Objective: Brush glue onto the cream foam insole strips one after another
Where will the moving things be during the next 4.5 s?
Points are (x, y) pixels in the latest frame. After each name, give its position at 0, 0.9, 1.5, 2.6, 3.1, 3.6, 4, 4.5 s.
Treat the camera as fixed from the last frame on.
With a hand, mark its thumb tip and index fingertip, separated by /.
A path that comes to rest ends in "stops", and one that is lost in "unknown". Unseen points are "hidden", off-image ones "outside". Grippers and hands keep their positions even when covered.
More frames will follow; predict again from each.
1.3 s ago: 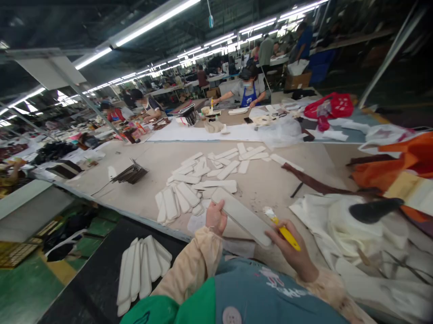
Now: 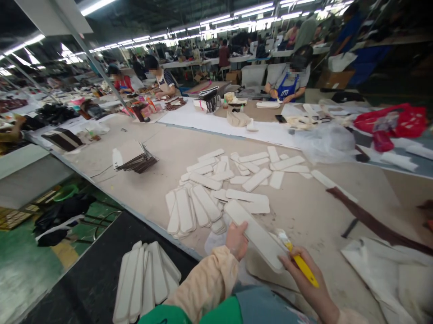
yellow-handled glue brush: (301, 265) (273, 240) (305, 257) (294, 285) (333, 297) (312, 298) (300, 292) (359, 319)
cream foam insole strip: (256, 236) (241, 226) (188, 199) (187, 209) stops
left hand: (249, 223)/(245, 217) (232, 211)/(229, 207) (200, 196)/(190, 189) (263, 280)/(263, 255) (262, 277)/(263, 255) (263, 282)/(264, 255) (262, 281)/(263, 256) (262, 279)/(263, 257)
right hand: (285, 261)/(293, 259) (260, 240)/(267, 238) (292, 253)/(294, 252) (286, 279)/(281, 282) (324, 289)/(317, 289) (304, 291)/(298, 293) (292, 287)/(286, 287) (349, 310)/(339, 307)

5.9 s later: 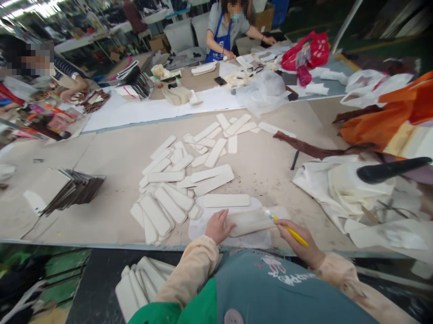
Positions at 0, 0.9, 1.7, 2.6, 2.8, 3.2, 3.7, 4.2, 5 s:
yellow-handled glue brush: (289, 230) (307, 215) (306, 220) (292, 212) (291, 211) (291, 212) (261, 228) (293, 213) (311, 210)
cream foam insole strip: (223, 200) (238, 193) (263, 223) (258, 220) (257, 219) (258, 220) (257, 220) (259, 219) (264, 218)
left hand: (233, 224)/(229, 210) (220, 200)/(223, 200) (242, 228)/(236, 229) (234, 223)/(231, 219) (234, 223)/(232, 219) (234, 223)/(232, 219) (234, 222)/(233, 218) (234, 222)/(232, 218) (239, 231)/(236, 225)
right hand: (280, 229)/(276, 225) (296, 214)/(296, 208) (292, 219)/(297, 218) (285, 211)/(285, 210) (284, 210)/(285, 210) (284, 209)/(285, 210) (258, 236)/(255, 227) (285, 217)/(286, 209) (295, 213)/(301, 207)

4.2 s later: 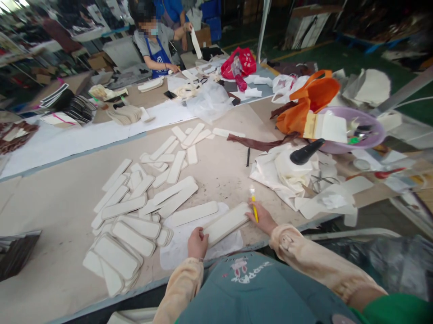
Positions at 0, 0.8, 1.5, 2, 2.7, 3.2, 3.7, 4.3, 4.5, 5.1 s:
yellow-handled glue brush: (254, 208) (260, 204) (233, 177) (217, 177) (192, 179) (182, 189) (205, 187) (258, 211) (258, 219) (219, 234)
cream foam insole strip: (227, 223) (227, 222) (211, 228) (202, 232) (187, 225) (180, 228) (133, 232) stops
left hand: (205, 235)/(203, 231) (208, 244)/(205, 239) (209, 263)/(217, 253) (199, 264)/(210, 253) (176, 264)/(196, 251) (171, 249)/(183, 242) (128, 237)/(129, 236) (212, 254)/(206, 228) (211, 250)/(204, 227) (211, 249)/(202, 230)
right hand: (249, 214)/(248, 206) (248, 211)/(253, 202) (214, 189)/(224, 179) (198, 190)/(209, 179) (177, 193)/(188, 183) (170, 196)/(179, 192) (197, 190)/(201, 189) (251, 213)/(251, 209) (250, 219)/(245, 216) (213, 234)/(214, 237)

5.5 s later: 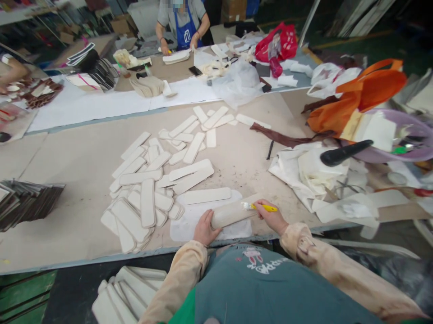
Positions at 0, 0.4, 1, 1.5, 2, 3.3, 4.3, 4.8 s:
yellow-handled glue brush: (262, 207) (258, 217) (230, 223) (271, 211) (234, 222) (249, 211) (295, 212) (292, 208)
cream foam insole strip: (204, 195) (204, 195) (204, 195) (204, 195) (204, 195) (204, 195) (207, 196) (210, 187)
left hand: (219, 229)/(214, 212) (220, 229)/(215, 211) (221, 229)/(215, 212) (221, 230)/(216, 211) (223, 231)/(216, 212) (221, 230)/(214, 213) (202, 204)/(202, 200) (198, 196)/(200, 199)
right hand: (257, 205)/(255, 209) (255, 217)/(255, 217) (224, 223)/(224, 228) (263, 209)/(262, 212) (230, 221)/(230, 225) (242, 210)/(241, 213) (284, 207)/(282, 205) (283, 206)/(281, 200)

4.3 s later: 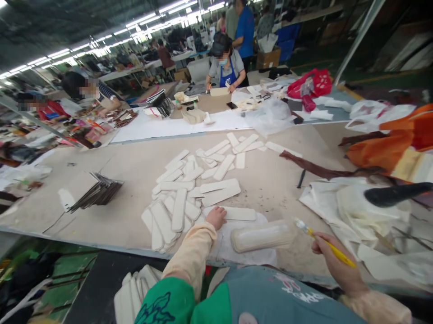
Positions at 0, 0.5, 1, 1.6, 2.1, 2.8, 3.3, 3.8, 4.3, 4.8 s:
yellow-handled glue brush: (332, 248) (328, 241) (322, 238) (302, 229) (297, 228) (291, 229) (275, 237) (296, 228) (303, 226) (317, 218)
cream foam insole strip: (232, 213) (236, 205) (273, 249) (264, 234) (261, 234) (258, 235) (255, 236) (259, 234) (263, 235) (271, 231)
left hand: (227, 220)/(228, 215) (226, 211)/(227, 214) (259, 252)/(256, 255) (238, 237)/(234, 236) (238, 237)/(235, 235) (238, 237)/(235, 236) (238, 236)/(236, 237) (238, 237)/(234, 232) (243, 237)/(239, 234) (267, 231)/(266, 224)
right hand: (318, 239)/(315, 237) (316, 236)/(314, 230) (307, 236)/(314, 234) (291, 227)/(297, 228) (288, 227)/(292, 227) (284, 231)/(283, 228) (272, 247)/(270, 238) (291, 233)/(290, 227) (293, 230)/(296, 225) unknown

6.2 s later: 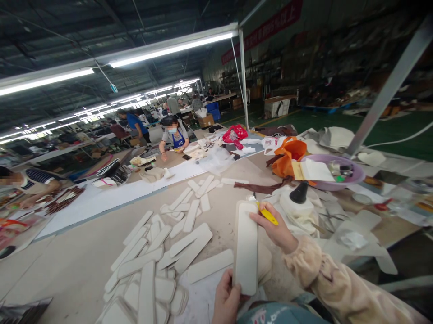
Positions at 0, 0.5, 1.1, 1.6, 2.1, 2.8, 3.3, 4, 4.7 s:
yellow-handled glue brush: (266, 212) (264, 209) (264, 214) (264, 213) (267, 215) (261, 212) (257, 210) (241, 214) (219, 234)
cream foam insole strip: (247, 247) (247, 243) (249, 250) (249, 256) (251, 258) (250, 255) (249, 254) (236, 256) (188, 295)
left hand: (242, 283)/(241, 277) (249, 290)/(244, 270) (250, 290)/(249, 278) (248, 294)/(251, 287) (248, 295)/(253, 292) (252, 293)/(257, 291) (250, 290)/(254, 287) (237, 267)/(243, 268) (183, 299)/(190, 294)
right hand: (253, 215)/(262, 212) (251, 214)/(260, 211) (253, 217)/(262, 212) (252, 216)/(261, 212) (253, 218)/(263, 214) (250, 217)/(259, 211) (247, 215)/(256, 210) (231, 219)/(239, 214) (211, 239)/(216, 235)

